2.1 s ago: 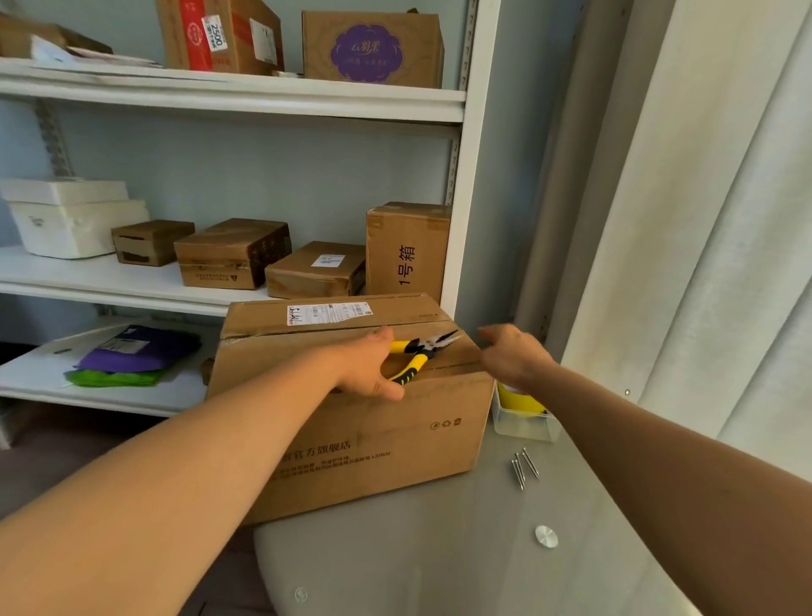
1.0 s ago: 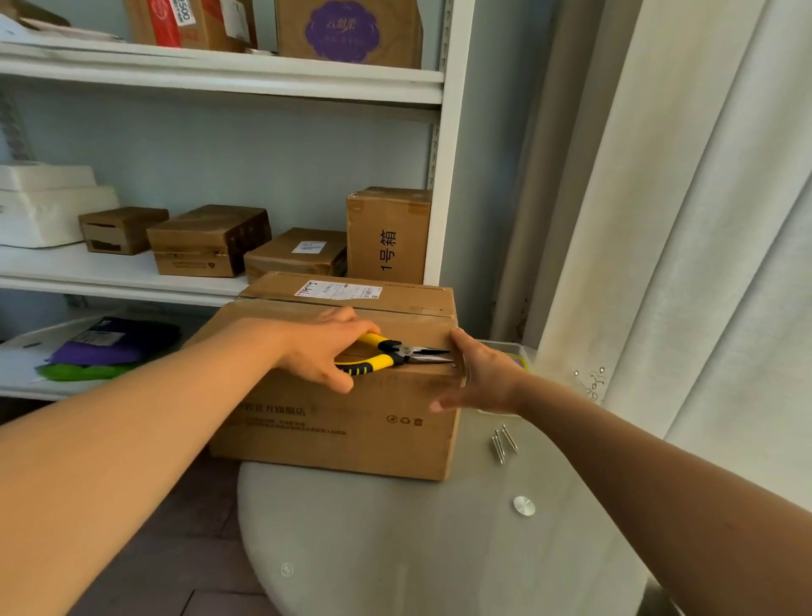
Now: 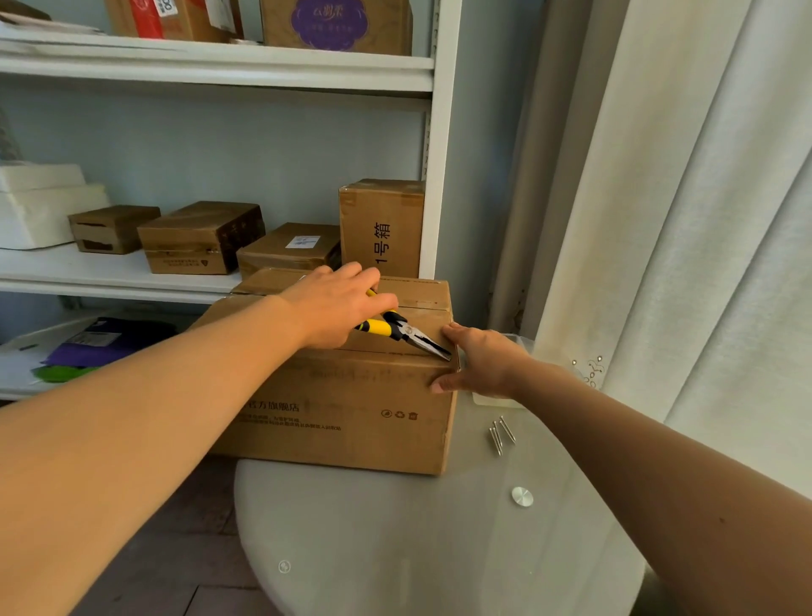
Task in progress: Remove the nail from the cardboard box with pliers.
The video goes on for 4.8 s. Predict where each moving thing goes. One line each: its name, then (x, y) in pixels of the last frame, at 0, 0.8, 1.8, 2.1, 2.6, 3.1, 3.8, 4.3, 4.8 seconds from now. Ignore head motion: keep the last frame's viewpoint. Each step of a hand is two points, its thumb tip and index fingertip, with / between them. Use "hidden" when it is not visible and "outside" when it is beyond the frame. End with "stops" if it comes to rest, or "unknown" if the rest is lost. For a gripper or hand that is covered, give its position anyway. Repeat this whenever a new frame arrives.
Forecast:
yellow and black needle-nose pliers: (397, 329) (394, 332) (401, 326) (391, 336) (393, 322) (399, 328) (393, 338) (392, 349) (390, 347)
left hand: (347, 307)/(397, 295) (341, 316)/(385, 306) (356, 302)/(388, 304) (337, 327)/(378, 316) (343, 297)/(387, 293) (345, 307)/(391, 299) (335, 325)/(377, 309) (337, 344)/(371, 328) (333, 352)/(373, 327)

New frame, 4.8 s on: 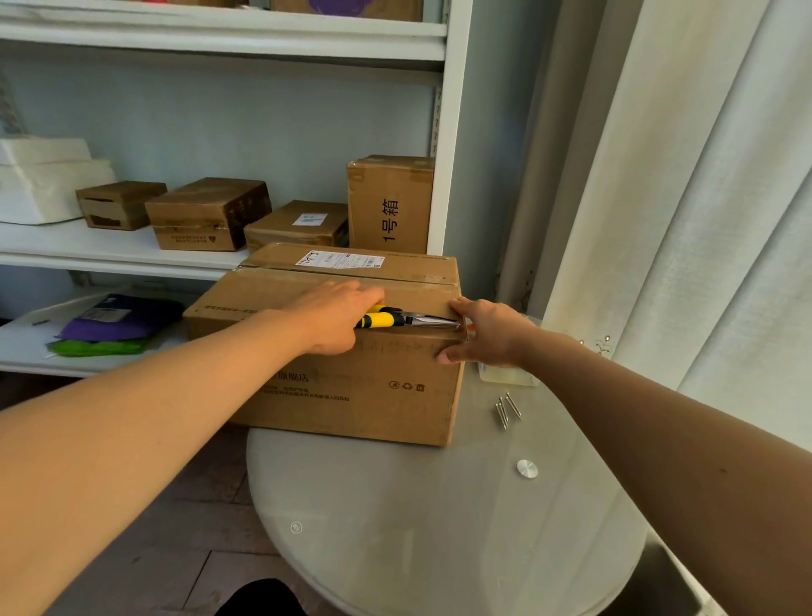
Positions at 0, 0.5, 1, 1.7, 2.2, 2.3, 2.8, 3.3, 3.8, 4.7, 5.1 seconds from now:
left hand: (344, 323)/(384, 299) (346, 319)/(388, 300) (353, 317)/(387, 302) (357, 326)/(379, 307) (351, 323)/(382, 300) (351, 325)/(379, 300) (348, 325)/(373, 296) (406, 332)/(396, 297) (395, 319)/(405, 289) (406, 330)/(387, 313) (409, 320)/(389, 287)

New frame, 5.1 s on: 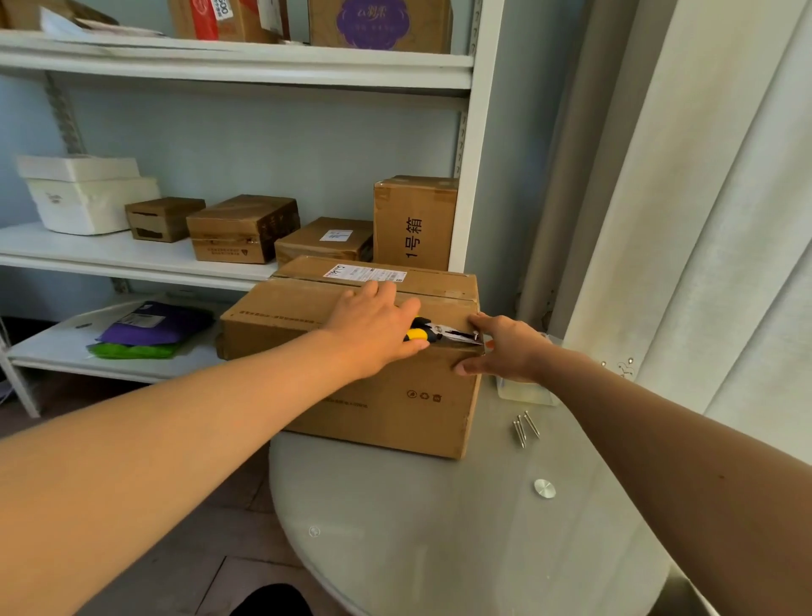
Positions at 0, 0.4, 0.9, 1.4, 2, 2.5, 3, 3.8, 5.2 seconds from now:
silver nail: (478, 338) (477, 339) (477, 337) (475, 336) (476, 333) (474, 331) (476, 331) (478, 328) (471, 313)
left hand: (430, 333)/(411, 301) (418, 343)/(418, 315) (420, 339)/(418, 318) (415, 341)/(417, 317) (420, 344)/(418, 319) (419, 337)/(417, 319) (418, 342)/(417, 321) (421, 335)/(417, 318) (433, 332)/(424, 312)
right hand: (451, 365)/(464, 318) (452, 364)/(465, 315) (451, 366)/(464, 314) (451, 366)/(464, 316) (451, 364)/(464, 314) (451, 365)/(463, 315) (451, 365)/(464, 315) (452, 365)/(464, 320) (469, 292)/(470, 296)

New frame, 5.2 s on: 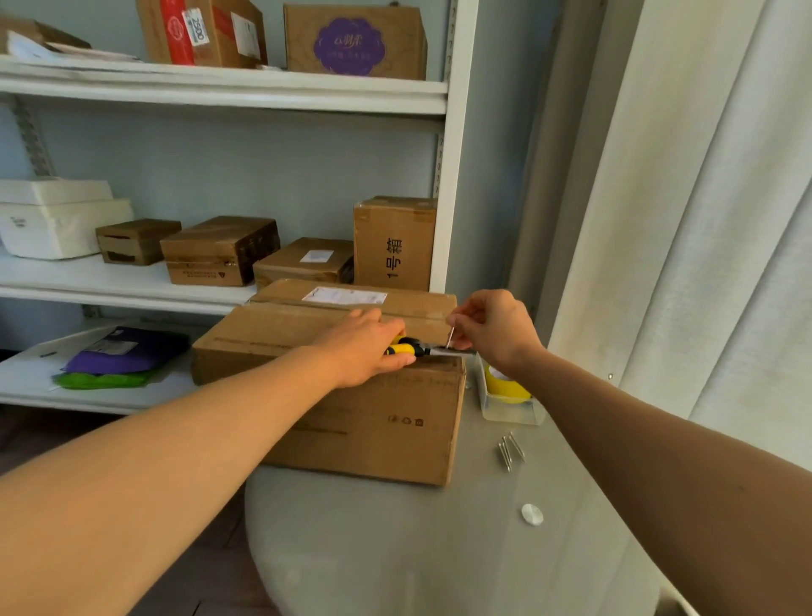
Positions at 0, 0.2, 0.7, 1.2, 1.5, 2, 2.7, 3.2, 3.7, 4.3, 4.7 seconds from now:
yellow and black needle-nose pliers: (417, 349) (426, 338) (455, 334) (460, 331) (461, 331) (459, 334) (421, 338) (384, 322) (386, 333) (391, 349) (396, 358)
large cardboard box with white shipping label: (337, 381) (337, 381) (337, 381) (337, 381) (337, 381) (337, 381) (318, 380) (330, 385) (350, 390) stops
silver nail: (450, 337) (457, 322) (499, 357) (489, 464) (489, 460) stops
left hand: (414, 356)/(405, 335) (425, 344)/(412, 322) (459, 337)/(435, 316) (463, 333)/(439, 312) (461, 334)/(438, 315) (459, 338)/(438, 318) (433, 353)/(395, 330) (390, 350)/(367, 319) (387, 343)/(368, 324) (394, 359)/(387, 341) (397, 363)/(394, 349)
right hand: (449, 314)/(450, 318) (460, 298)/(461, 305) (503, 335)/(501, 335) (485, 449)/(485, 435) (492, 446)/(489, 432) (496, 391)/(477, 380) (468, 371)/(456, 337) (433, 344)/(414, 329) (444, 342)/(432, 335) (425, 360)/(437, 336) (417, 378)/(438, 348)

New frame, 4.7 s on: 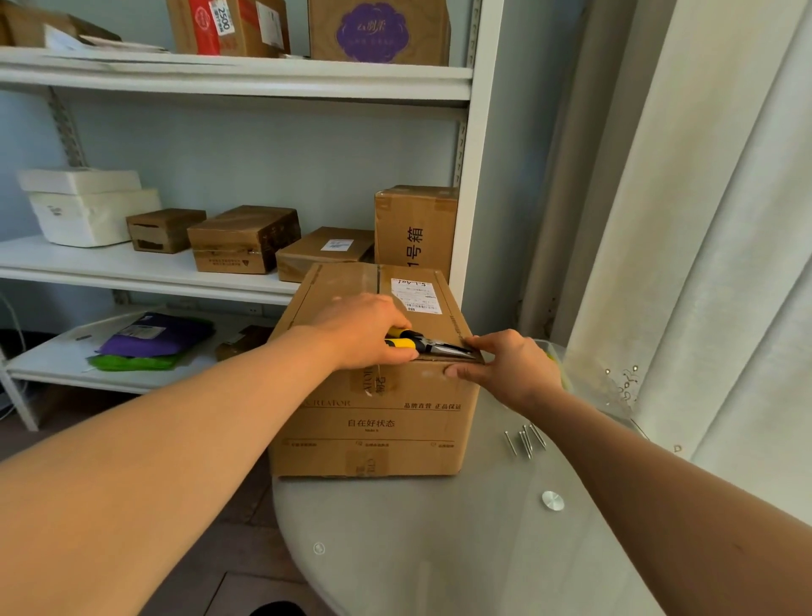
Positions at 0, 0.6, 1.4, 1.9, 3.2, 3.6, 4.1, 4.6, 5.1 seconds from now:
left hand: (421, 349)/(418, 336) (437, 346)/(401, 343) (424, 348)/(413, 320) (416, 346)/(417, 316) (415, 342)/(417, 313) (420, 340)/(410, 316) (409, 343)/(404, 315) (422, 344)/(420, 316) (426, 332)/(415, 313)

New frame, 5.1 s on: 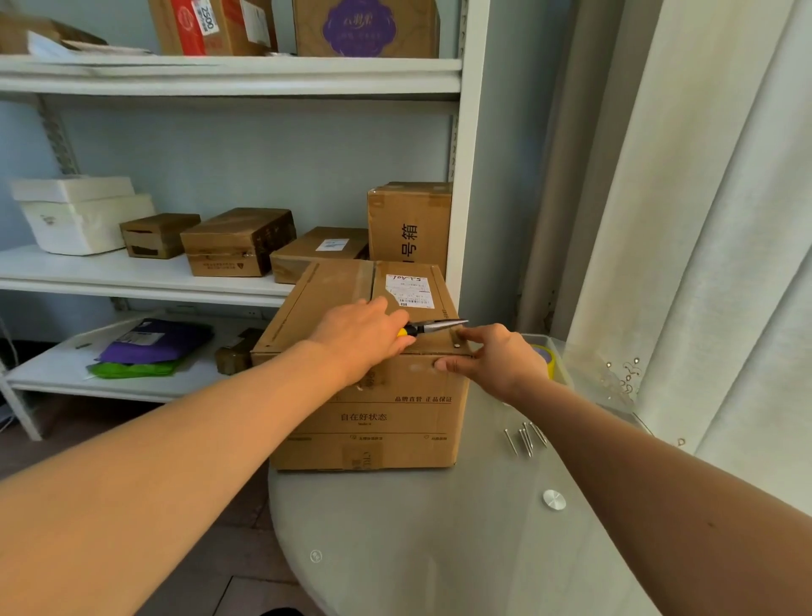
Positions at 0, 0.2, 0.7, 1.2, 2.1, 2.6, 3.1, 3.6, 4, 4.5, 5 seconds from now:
yellow and black needle-nose pliers: (414, 329) (408, 341) (408, 338) (403, 339) (411, 337) (409, 339) (418, 346) (413, 342) (418, 341) (411, 341) (411, 329)
left hand: (419, 331)/(408, 312) (412, 343)/(411, 312) (412, 341)/(411, 314) (408, 339)/(404, 323) (415, 339)/(411, 320) (413, 344)/(414, 321) (426, 347)/(405, 327) (426, 340)/(396, 320) (434, 342)/(412, 325) (425, 346)/(410, 323) (419, 338)/(400, 334)

